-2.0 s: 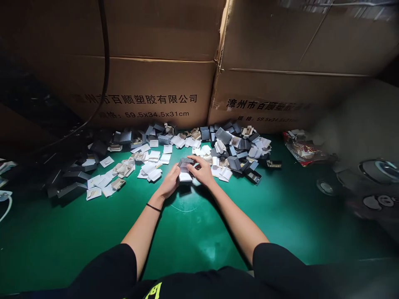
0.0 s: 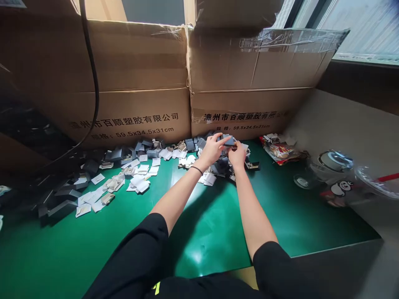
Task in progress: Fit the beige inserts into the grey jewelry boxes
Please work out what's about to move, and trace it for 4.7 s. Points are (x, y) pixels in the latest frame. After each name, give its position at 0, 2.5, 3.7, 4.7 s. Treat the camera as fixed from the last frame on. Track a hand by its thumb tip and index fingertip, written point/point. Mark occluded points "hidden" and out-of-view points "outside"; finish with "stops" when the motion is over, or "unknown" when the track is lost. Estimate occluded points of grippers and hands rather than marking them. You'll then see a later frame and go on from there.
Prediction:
right hand: (227, 149)/(227, 146) (175, 188)/(171, 190) (175, 186)/(170, 189) (171, 183)/(170, 170)

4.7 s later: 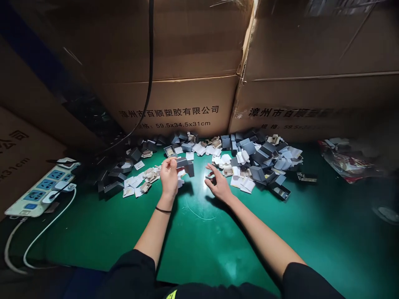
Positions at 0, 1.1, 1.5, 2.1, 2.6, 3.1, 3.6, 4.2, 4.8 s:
grey hinged jewelry box: (185, 167) (213, 166) (187, 175) (192, 179) (201, 185) stops
small white hinge strip: hidden hidden hidden (197, 161) (202, 179) (201, 185) stops
left hand: (174, 159)/(176, 159) (204, 179)/(200, 165) (187, 169)/(190, 169) (192, 172)/(197, 171) (198, 177)/(203, 171) stops
right hand: (206, 179)/(206, 165) (220, 171)/(219, 164) (205, 168)/(201, 177) (199, 161)/(199, 163) (204, 183)/(203, 182) (203, 185)/(205, 187) (201, 183)/(203, 183) (204, 184)/(206, 187) (200, 183)/(205, 187)

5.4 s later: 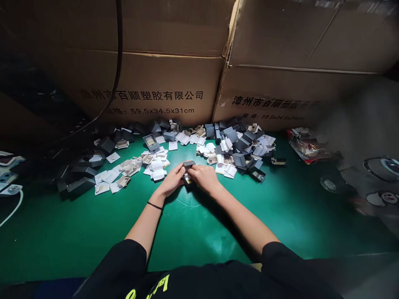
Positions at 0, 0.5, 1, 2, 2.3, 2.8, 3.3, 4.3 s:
grey hinged jewelry box: (188, 174) (188, 173) (188, 173) (187, 174) (188, 172) (159, 162) (151, 161) (183, 169)
small white hinge strip: (187, 176) (187, 175) hidden hidden hidden (162, 164) (153, 163) (182, 170)
flat white square insert: (185, 169) (185, 169) (185, 169) (185, 169) (185, 169) (185, 169) (164, 155) (180, 157)
left hand: (187, 167)/(191, 162) (187, 167)/(191, 162) (187, 167)/(191, 162) (190, 175)/(192, 166) (190, 175)/(191, 166) (161, 162)/(159, 150) (146, 161)/(148, 148) (177, 165)/(183, 161)
right hand: (190, 173)/(191, 175) (191, 174)/(192, 176) (189, 173)/(188, 174) (189, 174)/(191, 175) (190, 173)/(189, 174) (188, 157)/(185, 156) (164, 159)/(166, 159) (197, 161)/(199, 158)

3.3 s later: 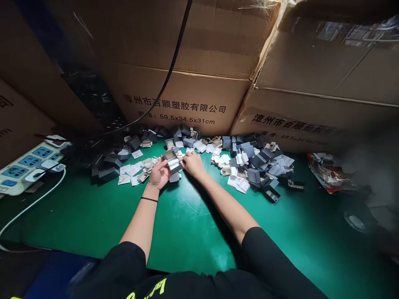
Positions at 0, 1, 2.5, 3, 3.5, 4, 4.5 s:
grey hinged jewelry box: (172, 161) (198, 174) (201, 177) (202, 180) (204, 183) (196, 177) (190, 174)
small white hinge strip: (173, 164) (197, 175) hidden hidden hidden hidden hidden
flat white square insert: (183, 158) (196, 163) stops
white lid insert: hidden (210, 166) (203, 172) (201, 178) (204, 176) hidden hidden
left hand: (168, 160)/(171, 150) (193, 169)/(199, 166) (198, 171)/(202, 170) (200, 172)/(204, 171) unknown
right hand: (181, 162)/(183, 162) (213, 169)/(215, 166) (209, 171)/(207, 172) (206, 174)/(202, 176) (208, 174)/(208, 171) (204, 160)/(202, 162) (202, 150)/(202, 145)

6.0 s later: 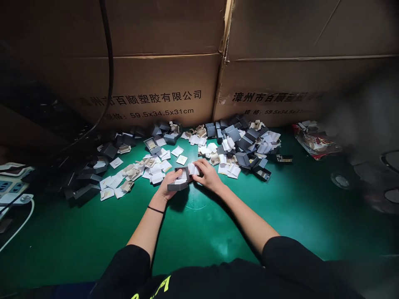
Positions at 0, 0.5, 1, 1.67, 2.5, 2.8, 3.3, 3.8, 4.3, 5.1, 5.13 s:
grey hinged jewelry box: (180, 179) (184, 182) (183, 179) (180, 174) (186, 174) stops
white padded base insert: (193, 169) (196, 167) (196, 166) (197, 163) (187, 171) (187, 172) (185, 174) stops
right hand: (195, 175)/(191, 165) (196, 172)/(194, 163) (196, 171)/(195, 162) (197, 171)/(196, 161) (188, 179)/(185, 168) (189, 179)/(187, 170) (190, 180)/(188, 176) stops

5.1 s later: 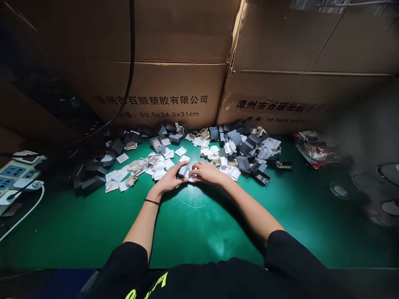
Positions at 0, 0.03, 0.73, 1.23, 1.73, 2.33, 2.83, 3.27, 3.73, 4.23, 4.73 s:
grey hinged jewelry box: (186, 174) (186, 174) (188, 174) (188, 173) (187, 173) (187, 174) (187, 174) (187, 172) (192, 178) (192, 184) (193, 169)
white padded base insert: (188, 174) (188, 174) (192, 174) (193, 175) hidden hidden hidden (189, 175) (192, 184) (193, 189) (196, 171)
left hand: (189, 179)/(190, 163) (189, 180)/(190, 163) (190, 179)/(188, 164) (187, 180)/(186, 159) (187, 180)/(186, 160) (187, 181)/(186, 160) (187, 180)/(186, 160) (186, 179)/(184, 159) (188, 180)/(193, 166) (189, 182)/(195, 170) (190, 173)/(187, 157)
right hand: (193, 181)/(190, 177) (192, 181)/(190, 178) (188, 181)/(187, 173) (189, 179)/(187, 175) (190, 179)/(188, 176) (190, 180)/(187, 177) (190, 185)/(186, 177) (193, 175)/(188, 171) (191, 196)/(192, 180) (190, 199)/(192, 184) (194, 178)/(198, 164)

